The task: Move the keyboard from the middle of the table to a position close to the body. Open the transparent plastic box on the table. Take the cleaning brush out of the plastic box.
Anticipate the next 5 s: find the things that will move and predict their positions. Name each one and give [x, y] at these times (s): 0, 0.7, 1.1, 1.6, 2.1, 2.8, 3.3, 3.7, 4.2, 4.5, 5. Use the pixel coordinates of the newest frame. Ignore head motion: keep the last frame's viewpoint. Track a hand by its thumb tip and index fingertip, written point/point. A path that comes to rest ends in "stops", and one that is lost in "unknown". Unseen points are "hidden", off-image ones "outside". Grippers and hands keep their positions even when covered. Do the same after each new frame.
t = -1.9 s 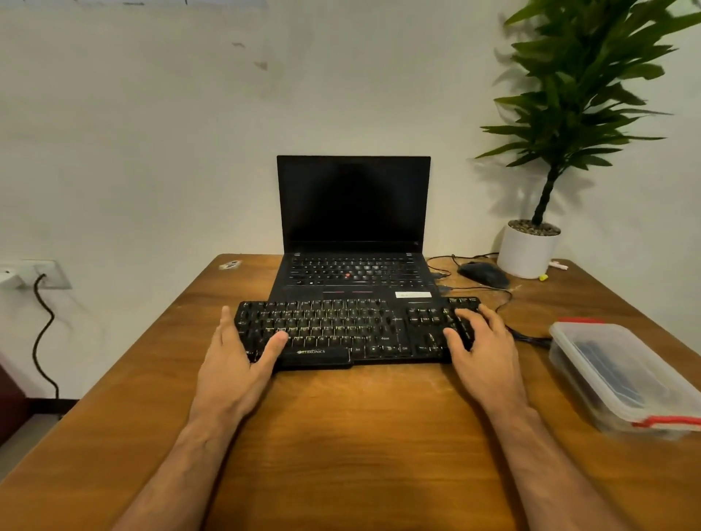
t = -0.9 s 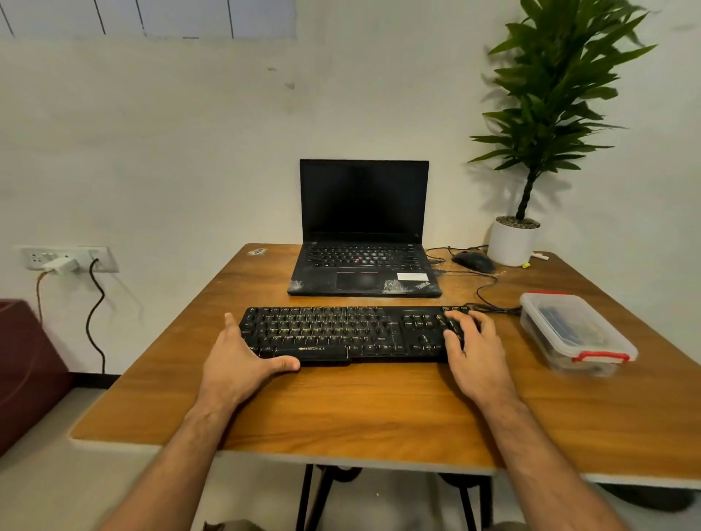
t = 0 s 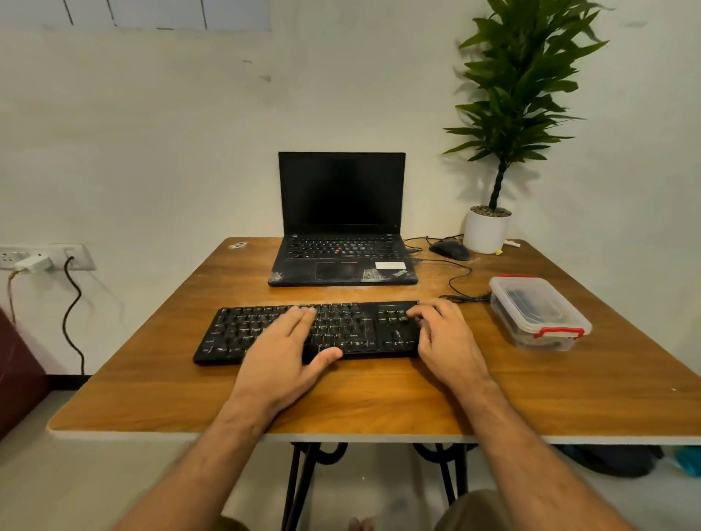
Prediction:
transparent plastic box lid: [538, 303] [538, 303] [538, 303] [527, 301] [533, 294] [589, 318] stops
black cleaning brush: hidden hidden hidden hidden hidden [517, 307] [517, 307] [517, 307] [517, 304] [520, 287] [490, 268]
left hand: [339, 345]/[313, 301] [514, 286]/[505, 267] [511, 290]/[498, 267] [492, 292]/[488, 281] [500, 295]/[494, 284] [507, 299]/[493, 285] [506, 298]/[494, 284] [507, 298]/[496, 286] [507, 298]/[496, 286] [508, 295]/[496, 284] [475, 273]/[462, 258]
right hand: [425, 324]/[410, 311] [553, 316]/[537, 300] [551, 320]/[543, 295] [514, 325]/[535, 299] [529, 311]/[548, 297] [614, 332]/[653, 325] [597, 319]/[598, 311] [521, 299]/[527, 296] [503, 295]/[528, 294] [508, 274]/[527, 284] [488, 263]/[486, 267]

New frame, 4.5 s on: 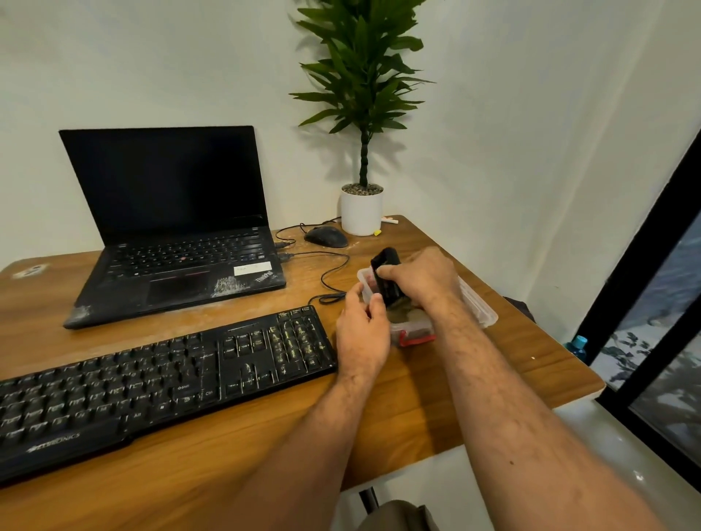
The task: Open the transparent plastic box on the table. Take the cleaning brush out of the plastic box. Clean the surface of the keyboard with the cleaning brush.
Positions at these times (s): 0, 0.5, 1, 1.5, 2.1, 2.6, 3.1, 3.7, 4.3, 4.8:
black cleaning brush: [389, 277] [349, 264] [238, 265] [178, 289] [52, 313] outside outside outside outside outside
left hand: [375, 290]/[364, 277] [329, 275]/[315, 257] [216, 290]/[198, 260] [163, 308]/[141, 285] [14, 347]/outside outside outside outside outside outside
right hand: [374, 265]/[396, 272] [345, 259]/[348, 262] [228, 274]/[232, 264] [167, 299]/[165, 287] [37, 328]/[37, 312] outside outside outside outside outside

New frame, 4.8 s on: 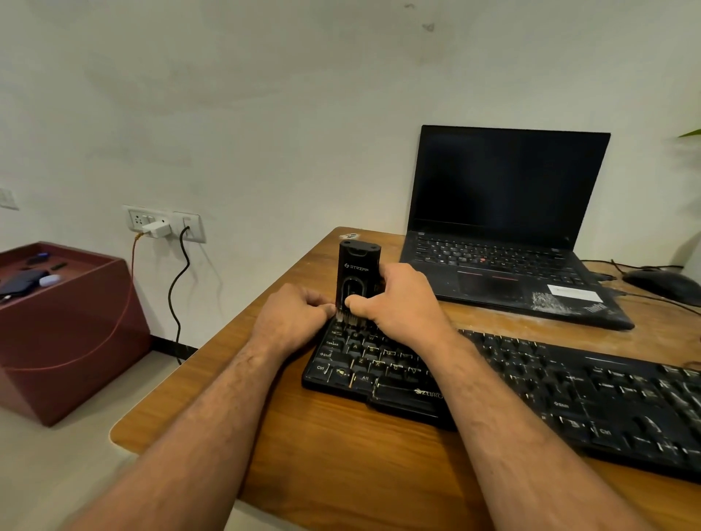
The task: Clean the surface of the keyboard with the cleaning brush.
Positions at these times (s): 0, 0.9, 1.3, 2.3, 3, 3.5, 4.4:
black cleaning brush: [357, 281] [357, 278] [353, 286] [345, 302] [342, 309] [342, 314] [358, 288]
right hand: [348, 298]/[355, 287] [347, 298]/[354, 281] [342, 305]/[350, 285] [338, 322]/[341, 299] [335, 332]/[335, 306] [337, 341]/[336, 316] [349, 307]/[357, 286]

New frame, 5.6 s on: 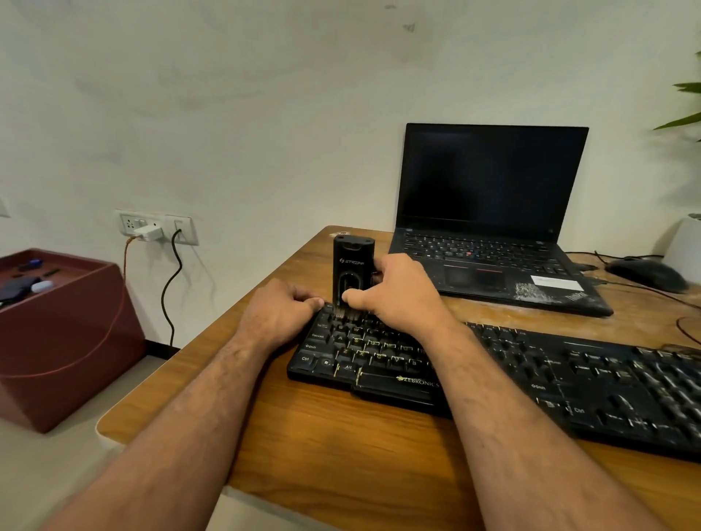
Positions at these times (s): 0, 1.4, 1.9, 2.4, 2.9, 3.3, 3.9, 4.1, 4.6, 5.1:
black cleaning brush: [353, 275] [365, 272] [368, 274] [379, 274] [402, 268] [374, 276] [364, 279] [352, 291] [347, 306] [341, 317]
right hand: [344, 294]/[351, 278] [354, 290]/[363, 274] [359, 291]/[366, 275] [369, 292]/[375, 276] [389, 289]/[395, 274] [364, 294]/[374, 279] [354, 297]/[360, 284] [343, 309]/[346, 290] [339, 330]/[339, 304] [338, 346]/[328, 313]

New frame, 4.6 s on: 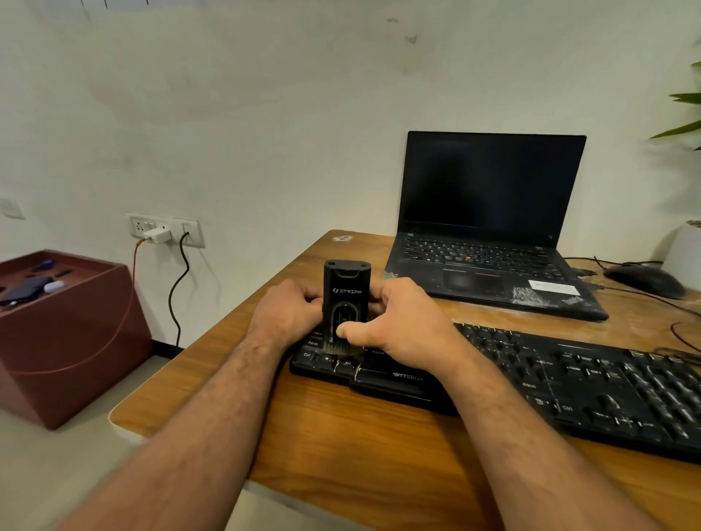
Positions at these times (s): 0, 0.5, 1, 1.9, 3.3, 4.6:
black cleaning brush: [346, 305] [340, 315] [342, 312] [349, 298] [375, 283] [388, 285]
left hand: [327, 302]/[322, 316] [329, 297]/[319, 313] [325, 298]/[319, 310] [325, 299]/[327, 312] [325, 298]/[334, 303] [323, 297]/[342, 300]
right hand: [338, 329]/[339, 304] [337, 343]/[329, 312] [338, 337]/[333, 300] [344, 318]/[344, 297] [370, 298]/[377, 282] [378, 306]/[381, 284]

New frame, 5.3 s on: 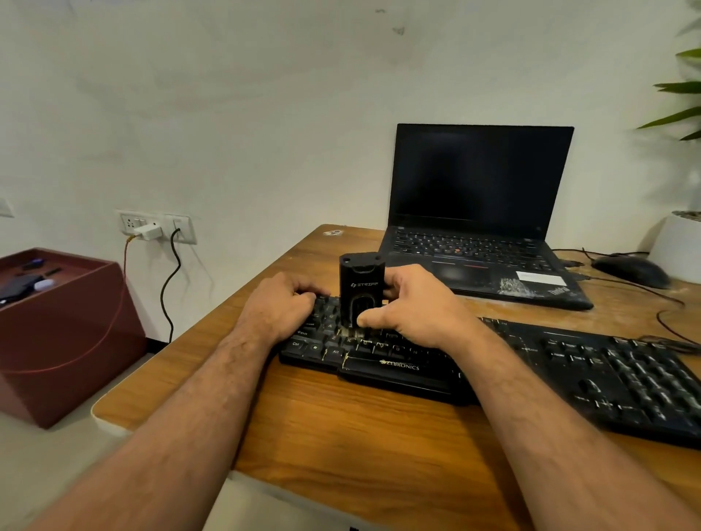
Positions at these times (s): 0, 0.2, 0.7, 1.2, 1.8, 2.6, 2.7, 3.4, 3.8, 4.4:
black cleaning brush: [361, 294] [365, 293] [374, 276] [379, 269] [388, 266] [387, 267] [389, 269] [366, 296] [374, 294] [380, 292]
right hand: [360, 322]/[351, 288] [359, 315]/[356, 284] [364, 290]/[366, 279] [367, 287]/[369, 283] [372, 290]/[377, 277] [374, 280]/[377, 278] [373, 286]/[379, 281] [356, 315]/[360, 292] [362, 312]/[369, 291] [365, 309]/[372, 289]

